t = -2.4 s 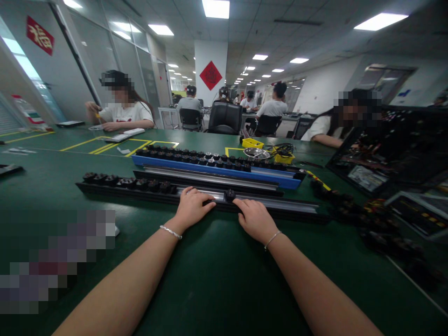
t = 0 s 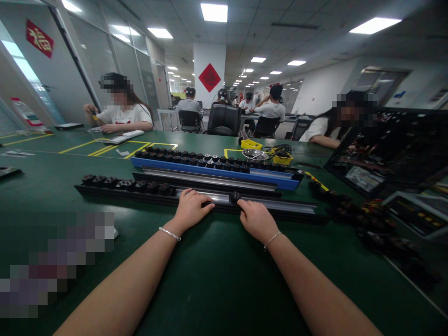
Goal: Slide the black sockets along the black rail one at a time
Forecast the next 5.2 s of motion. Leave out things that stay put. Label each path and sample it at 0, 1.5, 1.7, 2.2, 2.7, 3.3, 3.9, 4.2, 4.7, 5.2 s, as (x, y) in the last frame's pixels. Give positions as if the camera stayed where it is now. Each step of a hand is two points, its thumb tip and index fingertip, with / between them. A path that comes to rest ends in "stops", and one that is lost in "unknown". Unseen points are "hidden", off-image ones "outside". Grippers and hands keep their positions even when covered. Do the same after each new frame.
black socket: (234, 197) (240, 198) (241, 198) (243, 198) (248, 199) (250, 199) (252, 199) (252, 199) (253, 199) (256, 199)
right hand: (243, 211)/(237, 205) (245, 208)/(245, 209) (246, 208)/(246, 210) (247, 204)/(248, 204) (243, 199)/(245, 194) (246, 199)/(247, 195) (248, 200)/(249, 196) (249, 200)/(250, 196) (249, 200)/(251, 192) (254, 200)/(255, 194)

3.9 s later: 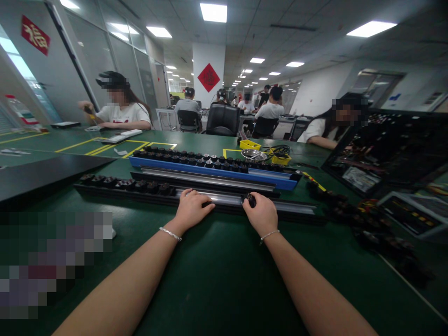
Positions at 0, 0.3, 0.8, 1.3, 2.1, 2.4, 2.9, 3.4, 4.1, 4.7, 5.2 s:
black socket: (251, 199) (251, 199) (251, 199) (255, 199) (257, 198) (259, 198) (262, 200) (267, 200) (272, 200) (275, 199) (278, 201)
right hand: (247, 200)/(248, 196) (248, 199)/(249, 196) (247, 199)/(250, 192) (252, 200)/(254, 194) (253, 200)/(258, 193) (256, 200)/(260, 193) (257, 201)/(264, 195) (263, 202)/(266, 197) (269, 203)/(273, 195) (271, 203)/(276, 194) (274, 203)/(279, 195)

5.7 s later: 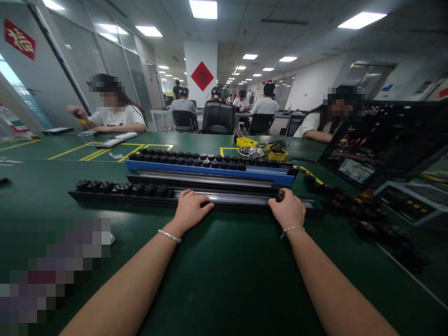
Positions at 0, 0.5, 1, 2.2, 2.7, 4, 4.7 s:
black socket: (280, 196) (283, 196) (284, 196) (290, 196) (290, 196) (296, 197) (300, 197)
right hand: (275, 199)/(280, 191) (278, 199)/(283, 191) (279, 199)/(284, 191) (285, 199)/(289, 191) (286, 200)/(289, 189) (291, 201)/(298, 189) (293, 201)/(299, 192)

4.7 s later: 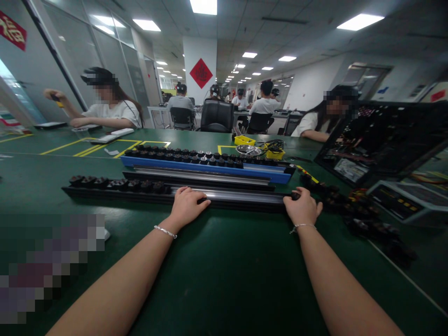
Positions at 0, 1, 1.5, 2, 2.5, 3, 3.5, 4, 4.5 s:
black socket: (295, 195) (299, 196) (300, 195) (303, 196) (304, 195) (309, 197) (309, 197) (312, 197) (315, 197)
right hand: (289, 199)/(295, 190) (292, 198)/(297, 191) (293, 198)/(299, 192) (295, 198)/(300, 192) (297, 198)/(302, 192) (301, 199)/(307, 192) (301, 198)/(308, 193) (302, 198)/(313, 193) (304, 199)/(315, 194)

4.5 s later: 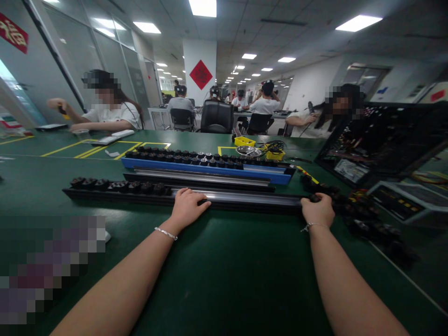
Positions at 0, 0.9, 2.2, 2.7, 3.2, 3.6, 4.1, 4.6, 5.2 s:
black socket: (315, 198) (319, 198) (331, 200) (323, 197) (336, 193) hidden hidden hidden hidden
black socket: (160, 189) (160, 189) (160, 189) (160, 189) (160, 189) (162, 188) (164, 187) stops
left hand: (210, 202)/(207, 202) (210, 202)/(207, 201) (210, 203)/(206, 203) (209, 203)/(205, 202) (207, 198)/(206, 201) (183, 190)/(174, 177) (171, 189)/(166, 180) (174, 188)/(166, 177) (168, 187)/(163, 179)
right hand: (304, 200)/(315, 195) (309, 200)/(316, 196) (323, 202)/(328, 199) (318, 199)/(319, 192) (332, 193)/(334, 187) (302, 192)/(302, 184) (289, 198)/(284, 193) stops

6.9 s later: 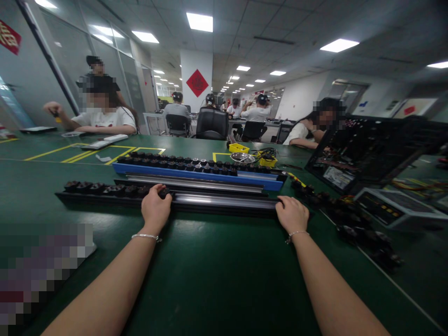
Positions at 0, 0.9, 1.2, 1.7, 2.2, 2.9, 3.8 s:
black socket: (163, 192) (170, 193) (169, 193) (171, 193) (173, 193) (176, 193) (180, 193)
left hand: (167, 194)/(162, 185) (175, 195)/(167, 188) (174, 194)/(166, 188) (177, 194)/(167, 188) (178, 194)/(169, 190) (180, 194)/(172, 191) (184, 195)/(176, 193)

